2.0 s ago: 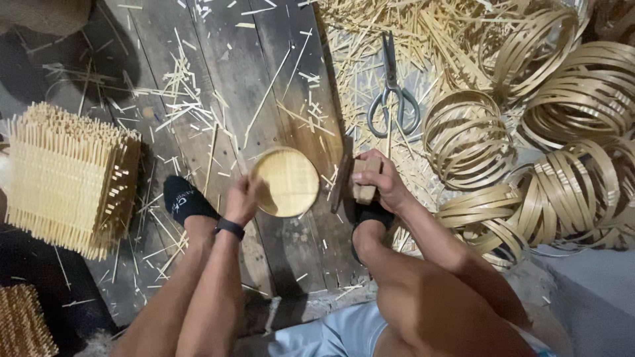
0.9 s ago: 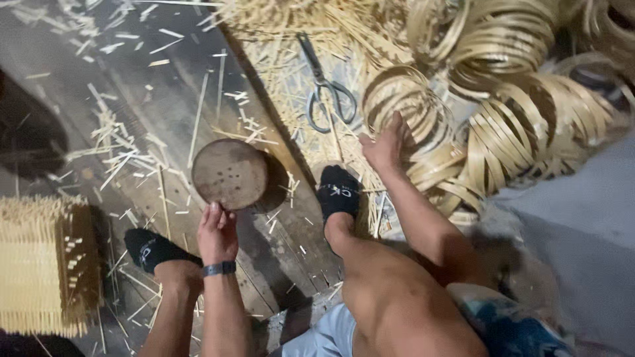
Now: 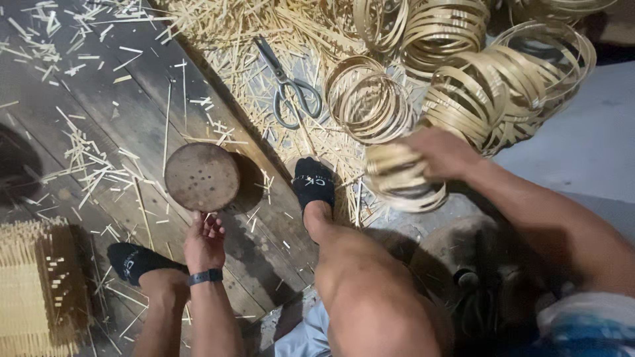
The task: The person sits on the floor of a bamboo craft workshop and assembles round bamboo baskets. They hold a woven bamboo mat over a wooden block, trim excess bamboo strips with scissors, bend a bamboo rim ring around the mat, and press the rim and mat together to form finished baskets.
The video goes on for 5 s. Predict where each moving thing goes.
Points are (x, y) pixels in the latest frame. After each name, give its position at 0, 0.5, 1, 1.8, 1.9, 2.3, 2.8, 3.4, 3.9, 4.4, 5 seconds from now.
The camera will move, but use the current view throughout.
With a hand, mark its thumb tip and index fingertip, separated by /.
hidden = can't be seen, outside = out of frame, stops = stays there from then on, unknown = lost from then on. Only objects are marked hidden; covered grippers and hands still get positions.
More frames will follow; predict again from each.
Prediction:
bundle of bamboo rim rings: (399, 169) (407, 33) (399, 36) (399, 36) (399, 36) (399, 36) hidden hidden hidden hidden hidden
bundle of bamboo rim rings: (415, 194) (415, 194) (415, 194) (444, 181) (499, 161) hidden hidden hidden hidden hidden hidden
square woven bamboo mat: (22, 288) (22, 288) (22, 288) (22, 288) (22, 288) (22, 288) (22, 288) (8, 259) (51, 247) (49, 249) (54, 199)
left hand: (195, 215)/(204, 213) (195, 214)/(205, 213) (195, 218)/(205, 213) (198, 214)/(209, 212) (198, 212)/(209, 212) (200, 215)/(204, 213) (57, 252)/outside (69, 265)/(54, 264) (50, 293)/(40, 306) (54, 297)/(44, 303) (12, 251)/(9, 258)
right hand: (423, 167)/(396, 146) (448, 39)/(498, 10) (388, 179)/(424, 139) (392, 208)/(403, 212) (430, 191)/(443, 207) (510, 41)/(529, 24) (292, 193)/(291, 184) (280, 181)/(282, 177) (279, 178)/(281, 175) (275, 179)/(278, 176) (269, 155)/(269, 144)

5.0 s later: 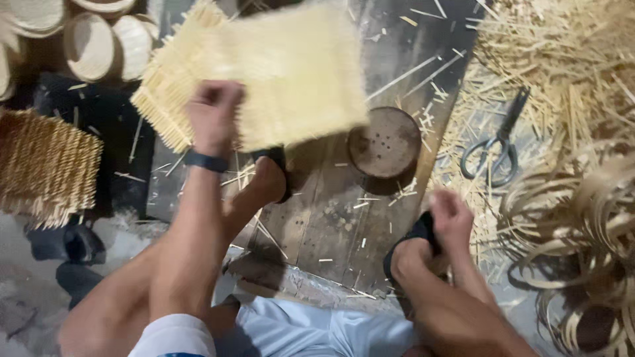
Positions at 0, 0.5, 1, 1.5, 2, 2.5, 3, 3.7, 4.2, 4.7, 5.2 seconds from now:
square woven bamboo mat: (286, 77) (383, 148) (388, 148) (382, 162) (378, 163) (385, 160) stops
single bamboo rim ring: hidden hidden hidden hidden hidden outside outside (466, 276) (428, 170) (402, 186) (393, 155)
left hand: (237, 86)/(231, 89) (346, 148)/(331, 130) (351, 150)/(344, 139) (377, 182)/(389, 164) (365, 191)/(384, 177) (380, 190)/(389, 154) (445, 195)/(451, 155) (460, 139)/(461, 193) (389, 123)/(411, 135) (390, 128)/(390, 153) (359, 117)/(362, 125)
right hand: (431, 197)/(435, 188) (418, 162)/(423, 159) (422, 164)/(425, 159) (415, 177)/(418, 172) (497, 207)/(512, 198) outside outside (457, 216)/(469, 212) (469, 157)/(473, 141) (466, 150)/(450, 170) (441, 164)/(443, 155)

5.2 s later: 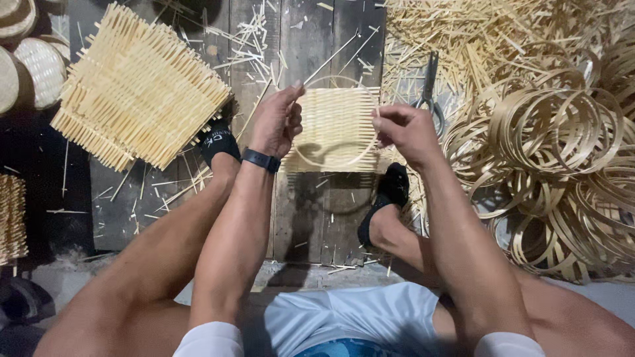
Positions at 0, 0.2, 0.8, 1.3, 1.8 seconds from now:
single bamboo rim ring: (333, 122) (331, 129) (327, 134) stops
left hand: (296, 92)/(300, 100) (295, 117)/(291, 111) (291, 128)/(288, 125) (295, 131)/(292, 129) (296, 133)/(291, 129)
right hand: (376, 121)/(376, 114) (366, 124)/(370, 119) (359, 128)/(363, 123) (362, 131)/(366, 126) (358, 129)/(362, 122)

